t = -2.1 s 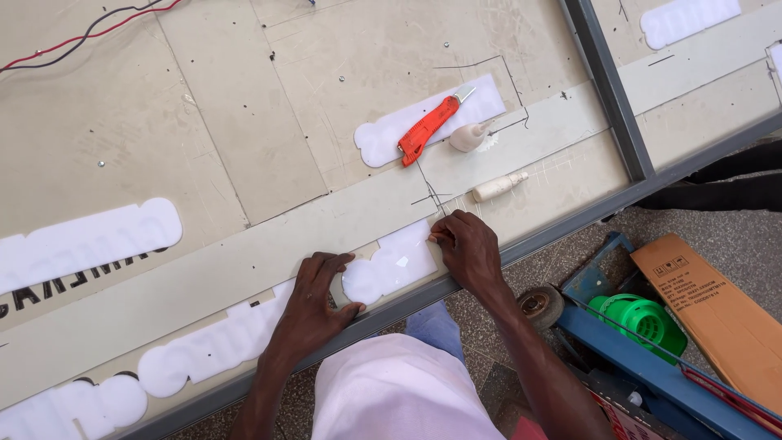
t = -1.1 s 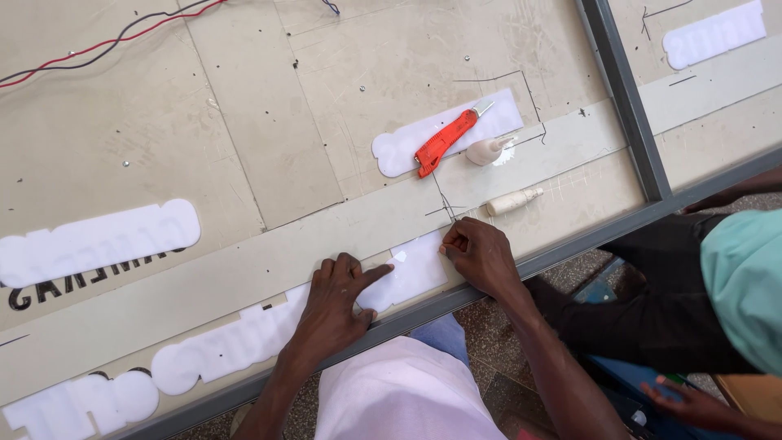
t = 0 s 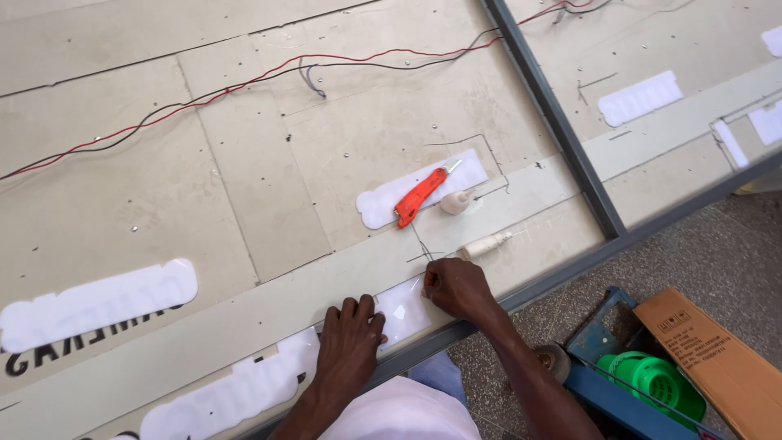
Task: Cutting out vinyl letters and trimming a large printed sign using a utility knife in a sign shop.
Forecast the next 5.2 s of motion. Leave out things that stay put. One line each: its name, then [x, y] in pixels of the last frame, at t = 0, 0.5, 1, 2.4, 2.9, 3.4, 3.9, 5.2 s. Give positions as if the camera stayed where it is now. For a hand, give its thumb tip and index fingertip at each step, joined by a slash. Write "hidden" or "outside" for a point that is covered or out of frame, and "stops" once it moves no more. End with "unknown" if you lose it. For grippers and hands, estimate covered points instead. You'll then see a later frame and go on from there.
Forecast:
slim white spray bottle: [485, 246] [480, 243] [460, 269] [455, 276] [449, 261] [385, 291] [342, 328] [417, 327]
left hand: [377, 332]/[373, 328] [361, 334]/[373, 340] [381, 329]/[379, 326] [409, 341]/[408, 307] [407, 344]/[404, 311] [404, 347]/[403, 311] [402, 335]/[407, 317] [392, 372]/[387, 302]
right hand: [427, 290]/[431, 292] [482, 237]/[492, 243] [463, 260]/[480, 244] [445, 279]/[452, 285] [435, 260]/[444, 273] [369, 294]/[388, 293] [323, 345]/[345, 323] [401, 331]/[413, 329]

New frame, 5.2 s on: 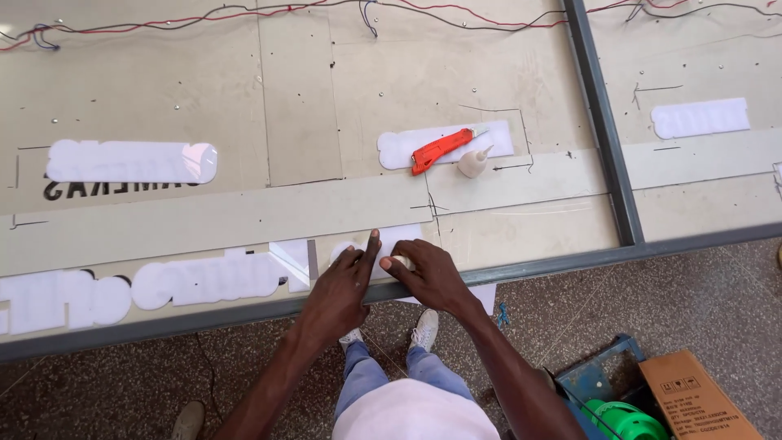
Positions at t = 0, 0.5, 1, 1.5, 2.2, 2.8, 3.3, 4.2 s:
slim white spray bottle: [398, 263] [378, 270] [469, 236] [471, 234] [416, 255] [417, 255] [422, 253] [451, 224]
left hand: [365, 306]/[378, 235] [368, 298]/[368, 230] [370, 298]/[394, 246] [380, 288]/[395, 246] [372, 288]/[393, 245] [396, 259]/[402, 241] [389, 254]/[400, 232] [373, 276]/[402, 227]
right hand: [382, 260]/[395, 267] [359, 271]/[373, 273] [453, 226]/[463, 241] [459, 220]/[457, 233] [405, 259]/[410, 236] [404, 258]/[413, 254] [410, 256]/[416, 229] [446, 230]/[448, 217]

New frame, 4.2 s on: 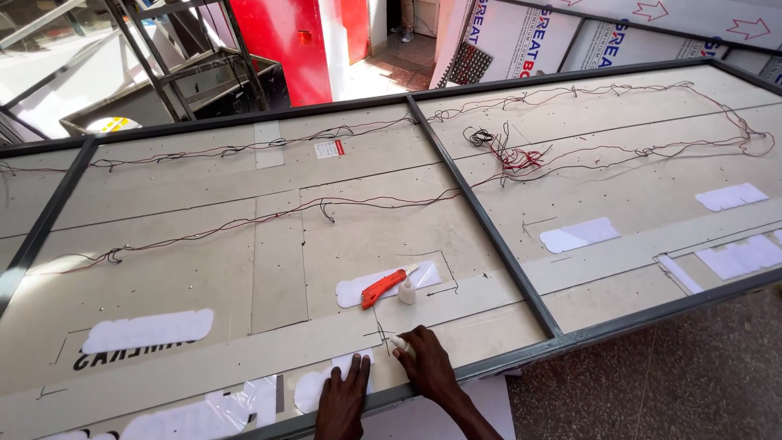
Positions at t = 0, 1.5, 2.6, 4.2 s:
slim white spray bottle: [400, 345] [370, 362] [365, 372] [357, 385]
left hand: [346, 415]/[366, 358] [382, 391]/[381, 361] [358, 382]/[367, 367] [338, 386]/[339, 388]
right hand: [395, 350]/[398, 340] [360, 362]/[371, 364] [356, 371]/[368, 373] [358, 397]/[354, 375]

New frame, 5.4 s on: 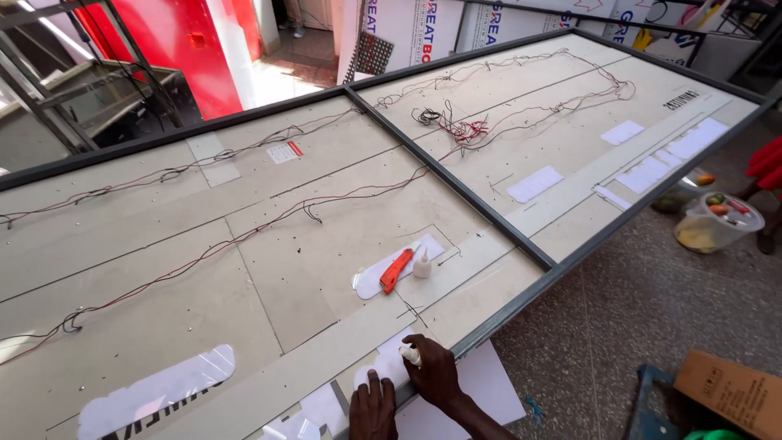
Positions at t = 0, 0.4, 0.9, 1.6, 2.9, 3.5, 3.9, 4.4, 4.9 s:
orange utility knife: [397, 269] [397, 269] [397, 269] [397, 269] [441, 284] [442, 301] [439, 303] [440, 313] [402, 320]
round translucent glue bottle: [423, 266] [423, 266] [423, 266] [419, 265] [447, 285] [445, 306] [443, 309] [444, 313] [400, 318]
slim white spray bottle: [411, 354] [412, 352] [409, 349] [419, 269] [463, 290] [463, 305] [461, 308] [462, 310] [419, 322]
left hand: [383, 406]/[384, 379] [381, 407]/[385, 383] [406, 416]/[397, 355] [401, 394]/[400, 371] [442, 306]/[431, 297] [435, 318]/[434, 310] [421, 322]/[428, 319] [423, 332]/[430, 340] [356, 357]/[360, 357]
right hand: [406, 352]/[406, 343] [406, 352]/[406, 335] [401, 355]/[402, 343] [413, 275]/[417, 261] [447, 288]/[443, 285] [446, 307]/[436, 291] [444, 309]/[436, 294] [446, 315]/[435, 303] [402, 323]/[403, 317]

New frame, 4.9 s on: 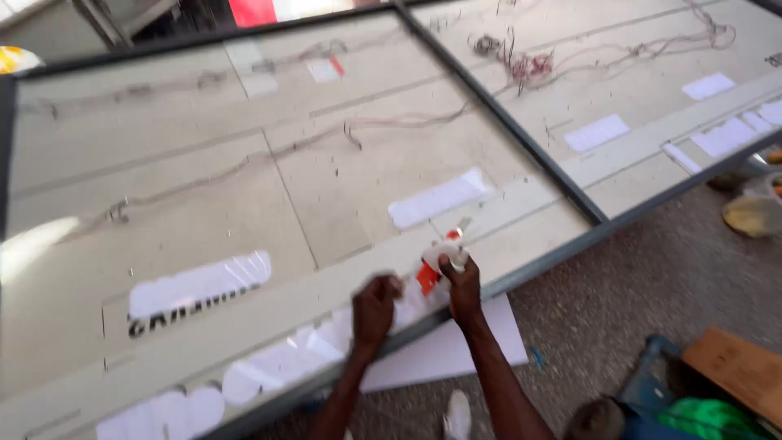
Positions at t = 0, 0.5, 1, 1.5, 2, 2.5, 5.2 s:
orange utility knife: [440, 257] [421, 270] [408, 274] [411, 247] [412, 248] [391, 247] [392, 249]
round translucent glue bottle: [440, 254] [412, 275] [399, 285] [399, 254] [395, 261] [377, 265] [374, 258]
slim white spray bottle: [458, 260] [421, 281] hidden hidden hidden hidden [430, 258]
long white acrylic word cutout: [291, 358] [300, 355] [327, 340] [352, 322] [354, 320] [356, 318] [321, 262]
left hand: [392, 285]/[396, 285] [344, 344]/[342, 318] [350, 338]/[344, 313] [344, 323]/[350, 310] unknown
right hand: [442, 259]/[442, 254] [406, 280]/[415, 269] [392, 287]/[399, 265] [394, 261]/[404, 245] [383, 271]/[389, 255] [379, 274]/[382, 264] [426, 265]/[426, 242]

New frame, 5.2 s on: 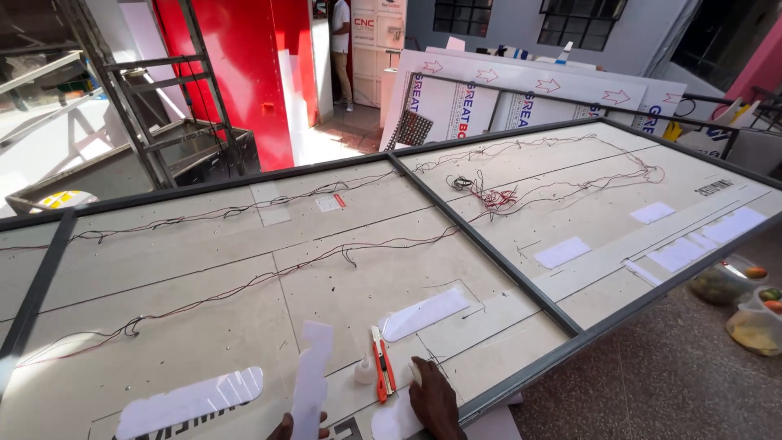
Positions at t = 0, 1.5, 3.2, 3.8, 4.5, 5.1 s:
slim white spray bottle: [417, 373] [411, 388] [411, 388] [411, 388] [411, 388] hidden
long white acrylic word cutout: [310, 383] [299, 411] [303, 383] [295, 406] [359, 391] [370, 357]
left hand: [286, 408]/[322, 414] [267, 413]/[304, 426] [261, 404]/[305, 403] [353, 430]/[351, 386] [300, 439]/[285, 399] [289, 436]/[301, 418]
right hand: [414, 381]/[414, 357] outside/[288, 408] [335, 394]/[357, 356] [344, 406]/[343, 429] [391, 410]/[381, 410] [418, 379]/[399, 373]

